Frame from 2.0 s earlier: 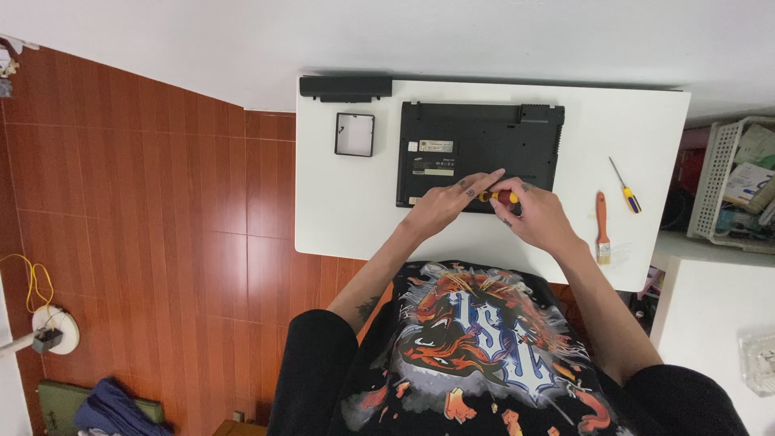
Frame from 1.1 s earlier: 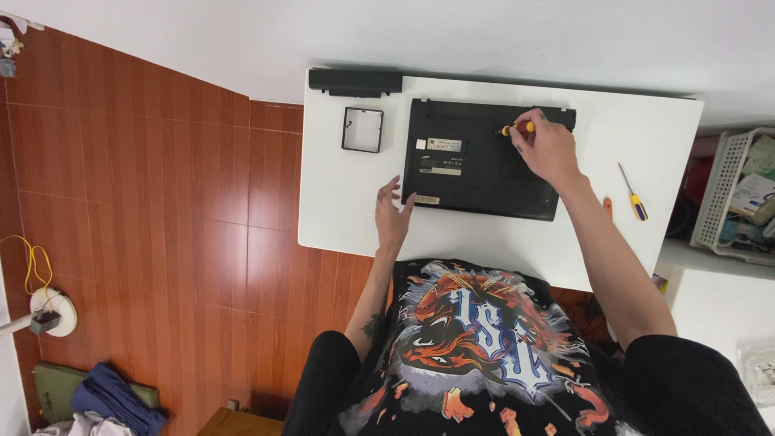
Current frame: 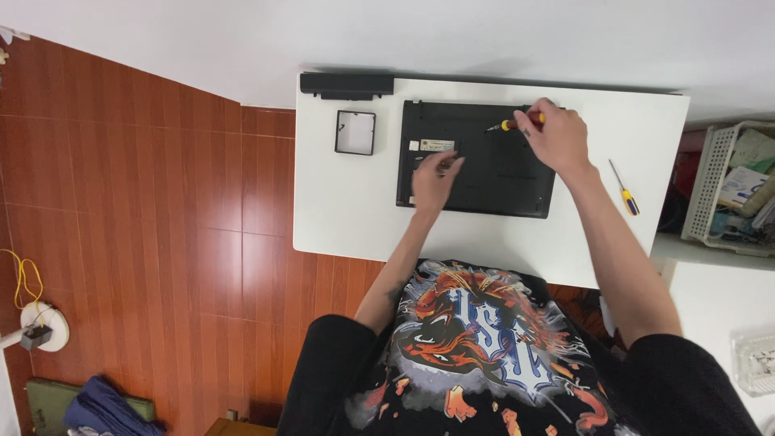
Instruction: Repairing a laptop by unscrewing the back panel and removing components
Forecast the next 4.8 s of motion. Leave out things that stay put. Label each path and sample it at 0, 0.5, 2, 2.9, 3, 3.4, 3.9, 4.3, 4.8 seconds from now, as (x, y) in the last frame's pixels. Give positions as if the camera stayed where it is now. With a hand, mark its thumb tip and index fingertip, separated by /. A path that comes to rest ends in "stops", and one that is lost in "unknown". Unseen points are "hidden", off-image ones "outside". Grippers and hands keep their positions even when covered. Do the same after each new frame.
red and yellow screwdriver: (518, 122) (543, 174) (509, 202) (515, 202) (529, 198) (548, 192) (547, 197) (554, 202) (564, 206)
left hand: (463, 161)/(456, 154) (486, 140)/(479, 140) (477, 177)/(480, 169) (490, 190)/(490, 183) (490, 194)/(488, 184) (476, 183)/(482, 178) (508, 189)/(512, 179) (507, 198)/(512, 190) (507, 203)/(520, 196)
right hand: (518, 111)/(531, 119) (554, 165)/(551, 175) (506, 209)/(513, 198) (515, 211)/(523, 200) (528, 205)/(536, 194) (551, 198)/(555, 188) (550, 204)/(553, 192) (558, 212)/(563, 195) (570, 216)/(574, 201)

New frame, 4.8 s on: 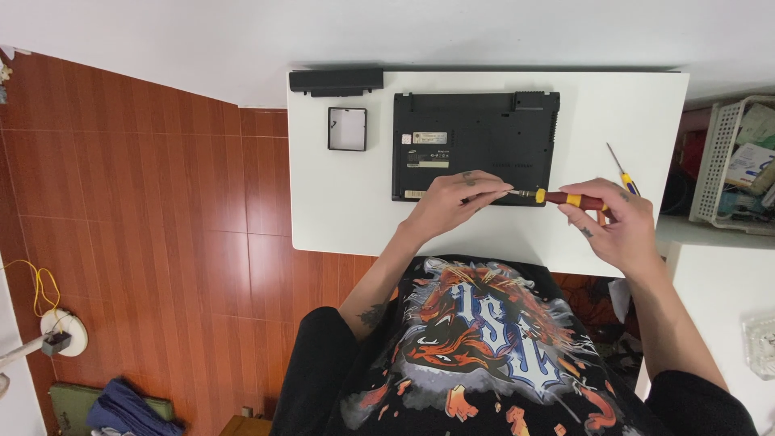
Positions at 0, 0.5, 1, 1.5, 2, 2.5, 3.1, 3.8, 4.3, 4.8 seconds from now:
red and yellow screwdriver: (556, 196) (576, 171) (576, 152) (569, 151) (562, 149) stops
left hand: (497, 197)/(510, 188) (475, 184)/(477, 160) (373, 193)/(374, 189) stops
right hand: (562, 207)/(566, 191) (578, 180)/(583, 167) (576, 158)/(577, 151) (568, 156)/(571, 150) (565, 157)/(575, 147) (560, 149)/(578, 141) (558, 152)/(575, 139) (558, 156)/(572, 135) (566, 151)/(582, 144) (564, 155)/(575, 147)

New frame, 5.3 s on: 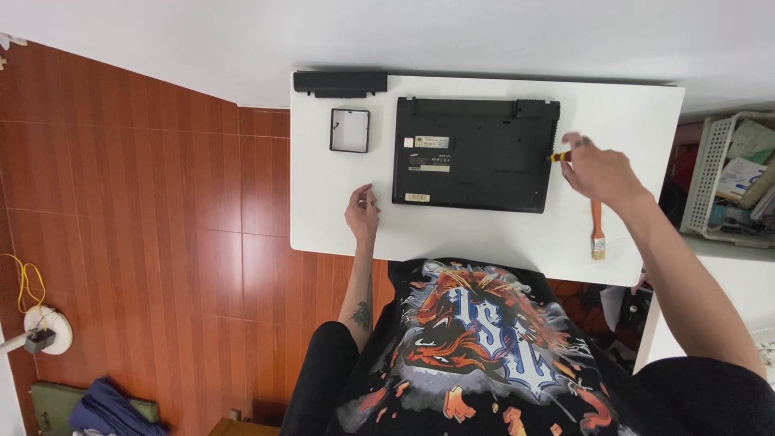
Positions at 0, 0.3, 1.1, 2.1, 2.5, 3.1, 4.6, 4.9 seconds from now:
red and yellow screwdriver: (562, 156) (557, 154) (557, 159) (510, 241) (525, 221) (506, 209) (517, 203) (544, 164)
left hand: (369, 193)/(372, 187) (368, 194)/(370, 188) (349, 148)/(347, 143) (350, 119)/(347, 116) (352, 124)/(348, 123) (469, 207)/(467, 188) (479, 208)/(487, 183) (437, 195)/(429, 173)
right hand: (564, 161)/(567, 142) (559, 160)/(567, 143) (558, 163)/(572, 158) (516, 237)/(511, 240) (531, 217)/(527, 219) (511, 210)/(512, 200) (524, 208)/(522, 196) (545, 168)/(553, 158)

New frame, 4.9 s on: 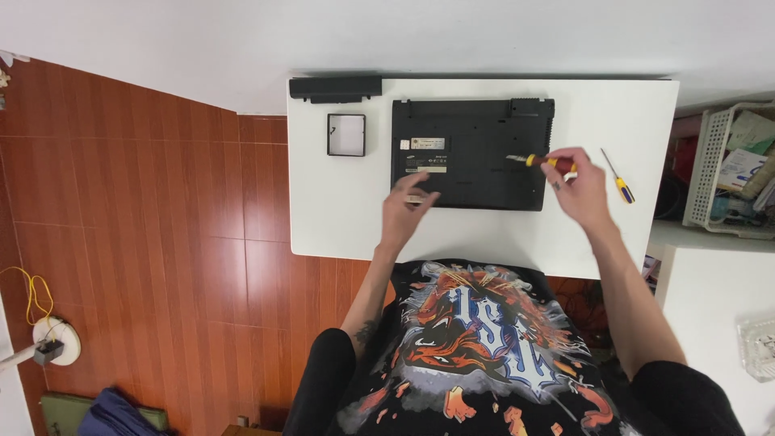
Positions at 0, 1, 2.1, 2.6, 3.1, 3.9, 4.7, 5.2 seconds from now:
red and yellow screwdriver: (542, 161) (532, 135) (526, 132) (530, 134) (526, 136) stops
left hand: (436, 195)/(428, 173) (369, 205)/(366, 201) (369, 206)/(365, 200) (367, 205)/(365, 199) (366, 204)/(364, 200) (364, 206)/(364, 200) (361, 199)/(361, 193) (356, 189)/(353, 182)
right hand: (543, 166)/(551, 155) (531, 141)/(536, 132) (527, 141)/(534, 131) (533, 137)/(544, 133) (530, 136)/(541, 121) (531, 133)/(547, 128) (527, 136)/(539, 124) (529, 132)/(545, 127)

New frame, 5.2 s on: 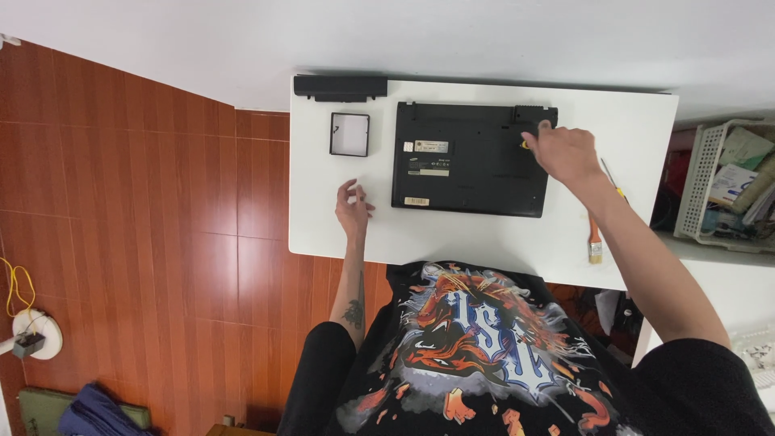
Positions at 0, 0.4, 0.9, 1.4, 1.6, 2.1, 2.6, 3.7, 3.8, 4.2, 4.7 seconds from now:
red and yellow screwdriver: (528, 143) (530, 143) (526, 143) (526, 140) (527, 138) (531, 141) (541, 204) (509, 227) (507, 229) (504, 219) (485, 209)
left hand: (357, 188)/(355, 181) (358, 157)/(350, 153) (347, 146)/(339, 138) (336, 139)/(336, 132) (334, 138)/(339, 138) (334, 136)/(338, 136) (334, 141)/(338, 138) (344, 136)/(340, 133) (342, 136)/(341, 135) (351, 135)/(349, 134) (453, 212)/(451, 197)
right hand: (534, 138)/(549, 134) (532, 144)/(544, 134) (531, 138)/(547, 131) (530, 138)/(539, 124) (527, 144)/(540, 123) (531, 141)/(542, 140) (549, 200)/(552, 202) (514, 226)/(515, 224) (512, 227)/(513, 227) (509, 217)/(510, 215) (491, 210)/(492, 204)

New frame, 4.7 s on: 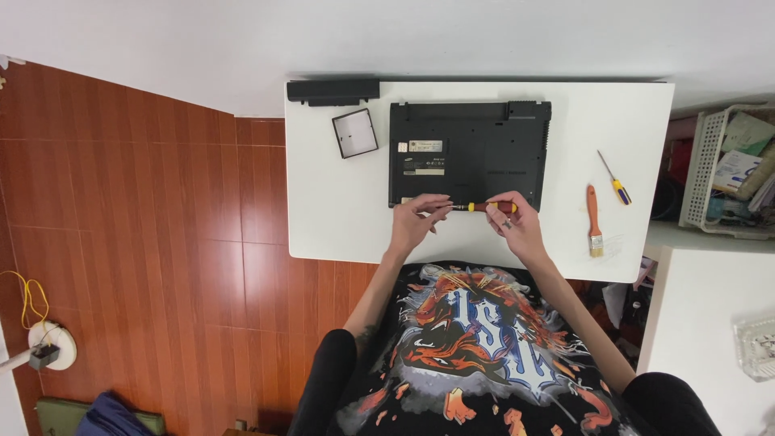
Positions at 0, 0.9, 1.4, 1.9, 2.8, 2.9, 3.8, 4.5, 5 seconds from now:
red and yellow screwdriver: (483, 207) (491, 212) (494, 200) (492, 164) (488, 126) (488, 126) (477, 123) (476, 125) hidden
left hand: (451, 211)/(449, 196) (455, 216)/(455, 202) (458, 204)/(463, 191) (443, 183)/(437, 163) (362, 207)/(361, 203) stops
right hand: (489, 208)/(490, 202) (497, 212)/(496, 206) (497, 202)/(499, 193) (497, 167)/(498, 156) (488, 132)/(491, 124) (486, 131)/(491, 124) (481, 124)/(495, 115) (476, 129)/(483, 105) (473, 124)/(483, 108)

